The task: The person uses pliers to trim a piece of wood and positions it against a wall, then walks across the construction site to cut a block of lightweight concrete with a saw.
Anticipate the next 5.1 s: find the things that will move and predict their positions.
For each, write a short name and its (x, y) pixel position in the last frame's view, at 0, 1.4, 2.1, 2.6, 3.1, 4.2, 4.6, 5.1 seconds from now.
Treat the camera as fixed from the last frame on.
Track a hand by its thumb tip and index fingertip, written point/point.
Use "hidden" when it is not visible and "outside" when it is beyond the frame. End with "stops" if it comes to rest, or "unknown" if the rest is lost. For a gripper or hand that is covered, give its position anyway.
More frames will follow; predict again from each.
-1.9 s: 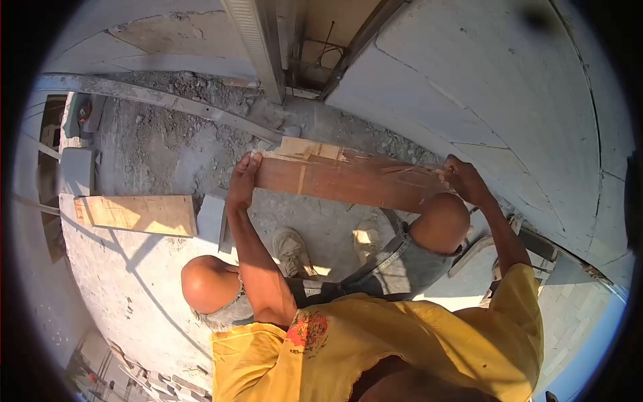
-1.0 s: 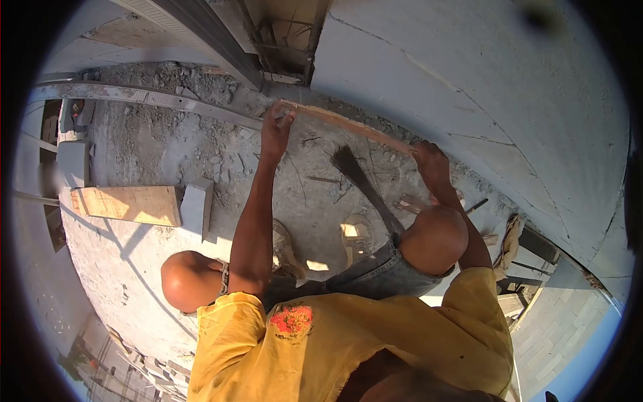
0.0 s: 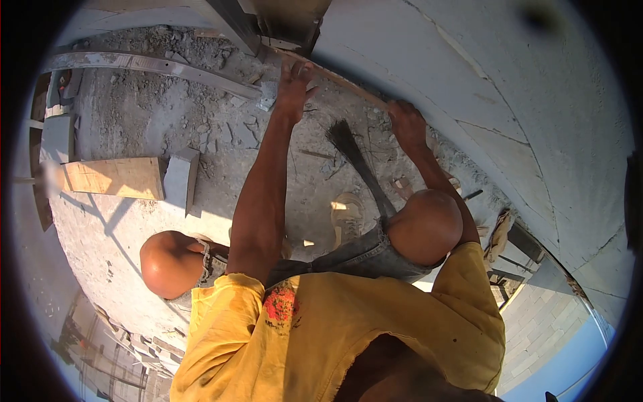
reddish-brown plywood board with jagged edge: (340, 80) (336, 100) (331, 144) (267, 134) (259, 127) (39, 135) hidden (45, 235)
long dark-handled pliers: (470, 196) (470, 196) (470, 196) (470, 196) (470, 196) (476, 237) (508, 273) (370, 315)
left hand: (307, 67)/(288, 56) (303, 69)/(274, 60) (271, 101)/(271, 90) (187, 88)/(207, 70) (166, 70)/(193, 48) unknown
right hand: (393, 113)/(391, 106) (381, 138)/(382, 130) (414, 175)/(420, 168) (446, 176)/(463, 169) (448, 211)/(458, 207) (495, 255)/(490, 244) (516, 304)/(513, 280) (403, 312)/(390, 277)

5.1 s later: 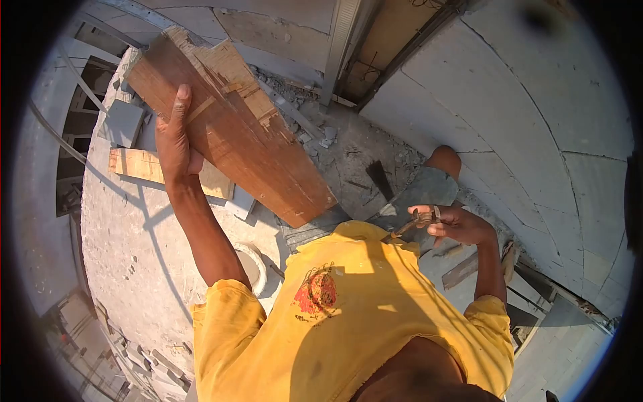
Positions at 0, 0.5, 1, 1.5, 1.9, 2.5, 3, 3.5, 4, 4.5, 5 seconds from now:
reddish-brown plywood board with jagged edge: (231, 126) (261, 108) (299, 164) (317, 169) (328, 164) (324, 171) (318, 180) (323, 180) (319, 189) (336, 201) (330, 202)
long dark-handled pliers: (414, 223) (393, 188) (385, 184) (397, 191) (397, 194) (400, 189) (390, 186) (393, 187) (403, 181) (399, 198) (400, 187)
left hand: (185, 88)/(189, 81) (252, 64)/(249, 54) (328, 119)/(306, 113) (351, 139)/(323, 135) (364, 130)/(329, 119) (350, 142)/(318, 132) (337, 154)/(312, 146) (338, 150)/(331, 138) (324, 156)/(314, 144) (358, 183)/(335, 159) (352, 177)/(333, 163)
right hand: (431, 228)/(420, 218) (396, 211)/(388, 190) (403, 222)/(387, 192) (415, 230)/(398, 199) (414, 232)/(399, 207) (417, 226)/(401, 200) (407, 211)/(400, 190) (404, 213)/(396, 199) (419, 207)/(410, 181) (415, 228)/(396, 210) (423, 219)/(401, 201)

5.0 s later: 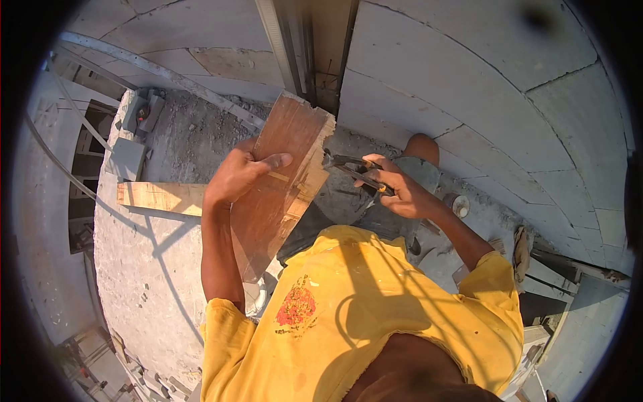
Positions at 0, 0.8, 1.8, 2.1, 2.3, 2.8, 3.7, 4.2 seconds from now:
reddish-brown plywood board with jagged edge: (279, 186) (288, 169) (271, 189) (275, 189) (274, 186) (286, 193) (271, 189) (286, 192)
long dark-handled pliers: (360, 172) (342, 174) (341, 170) (340, 170) (338, 172) (341, 191) (333, 178) (329, 201)
left hand: (290, 158)/(282, 154) (295, 157)/(287, 143) (275, 167)/(268, 159) (280, 163)/(274, 151) (278, 162)/(273, 156) (280, 180)/(283, 165) (275, 167)/(269, 168) (274, 175)/(279, 156)
right hand: (388, 199)/(361, 184) (357, 188)/(351, 172) (366, 187)/(335, 155) (364, 187)/(333, 155) (362, 186)/(332, 155) (341, 199)/(335, 185) (352, 191)/(332, 161) (327, 221)/(318, 218)

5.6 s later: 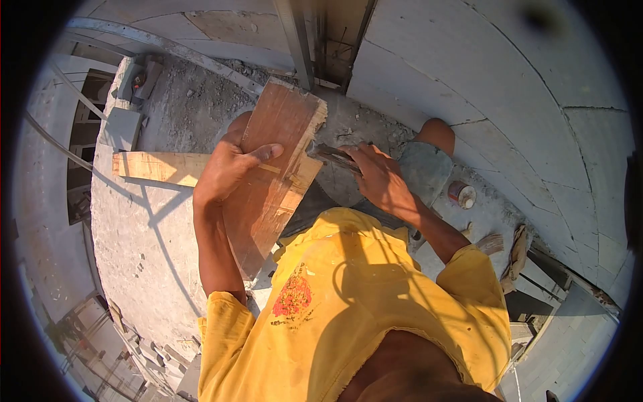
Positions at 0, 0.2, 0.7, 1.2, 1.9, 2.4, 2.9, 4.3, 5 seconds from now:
reddish-brown plywood board with jagged edge: (271, 179) (280, 183) (271, 179) (274, 179) (256, 185) (277, 183) (285, 186) (279, 189) (133, 210)
long dark-handled pliers: (340, 160) (342, 167) (341, 160) (340, 162) (380, 143) (351, 158) (350, 164) (354, 154) (475, 212)
left hand: (282, 151)/(273, 131) (277, 156)/(274, 139) (274, 154)/(269, 131) (281, 156)/(272, 131) (250, 162)/(247, 155) (284, 156)/(278, 147) (285, 162)/(284, 142) (283, 171)/(277, 168) (53, 222)/(58, 199)
right hand: (359, 173)/(345, 149) (345, 183)/(334, 167) (359, 169)/(338, 140) (356, 174)/(339, 149) (385, 157)/(377, 136) (370, 175)/(350, 143) (363, 174)/(347, 151) (371, 170)/(354, 138) (467, 205)/(474, 202)

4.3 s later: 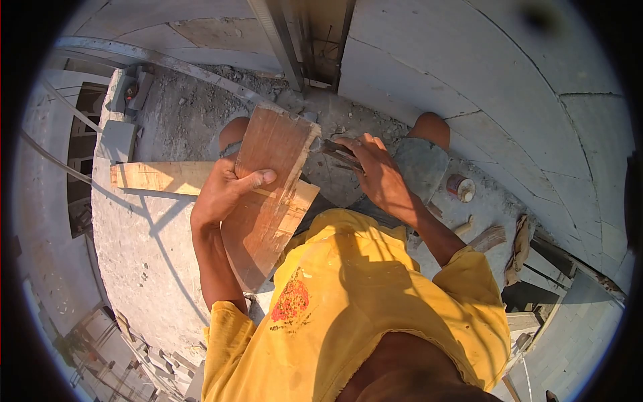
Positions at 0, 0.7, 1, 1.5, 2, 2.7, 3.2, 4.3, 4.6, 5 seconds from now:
reddish-brown plywood board with jagged edge: (269, 196) (130, 224) (179, 142) (302, 142) (368, 118) (355, 106) (348, 102) (357, 104) stops
long dark-handled pliers: (344, 155) (474, 206) (424, 251) hidden hidden hidden hidden hidden hidden hidden
left hand: (271, 178)/(267, 174) (54, 240)/(56, 218) (65, 184)/(68, 150) (243, 114)/(254, 111) (321, 113)/(318, 113) (341, 100)/(327, 95) (337, 97)/(321, 92) (351, 93)/(332, 92) stops
right hand: (362, 170)/(342, 139) (466, 199)/(473, 195) (413, 252)/(430, 254) (405, 159)/(405, 104) (421, 143)/(415, 132) (398, 128)/(397, 123) (385, 120)/(384, 112) (397, 121)/(399, 116) (404, 124)/(407, 123) (411, 127)/(416, 128)

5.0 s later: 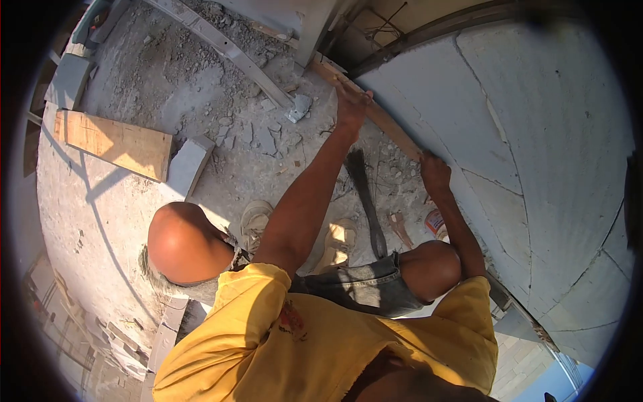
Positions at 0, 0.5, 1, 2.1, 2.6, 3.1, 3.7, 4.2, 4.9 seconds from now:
reddish-brown plywood board with jagged edge: (374, 111) (367, 107) (368, 107) (372, 110) (379, 113) (377, 113) (376, 118) (376, 117) (369, 130)
left hand: (370, 95)/(339, 83) (352, 94)/(330, 79) (355, 97)/(341, 84) (349, 97)/(339, 81) (365, 95)/(343, 80) (365, 97)/(342, 81) (358, 81)/(347, 84) (353, 78)/(354, 83) (364, 109)/(335, 83)
right hand: (422, 157)/(427, 159) (422, 157)/(427, 156) (421, 157)/(426, 155) (412, 244)/(419, 239) (405, 262)/(413, 259) (400, 271)/(408, 267) (396, 267)/(410, 266) (396, 263)/(406, 262) (387, 279)/(390, 277)

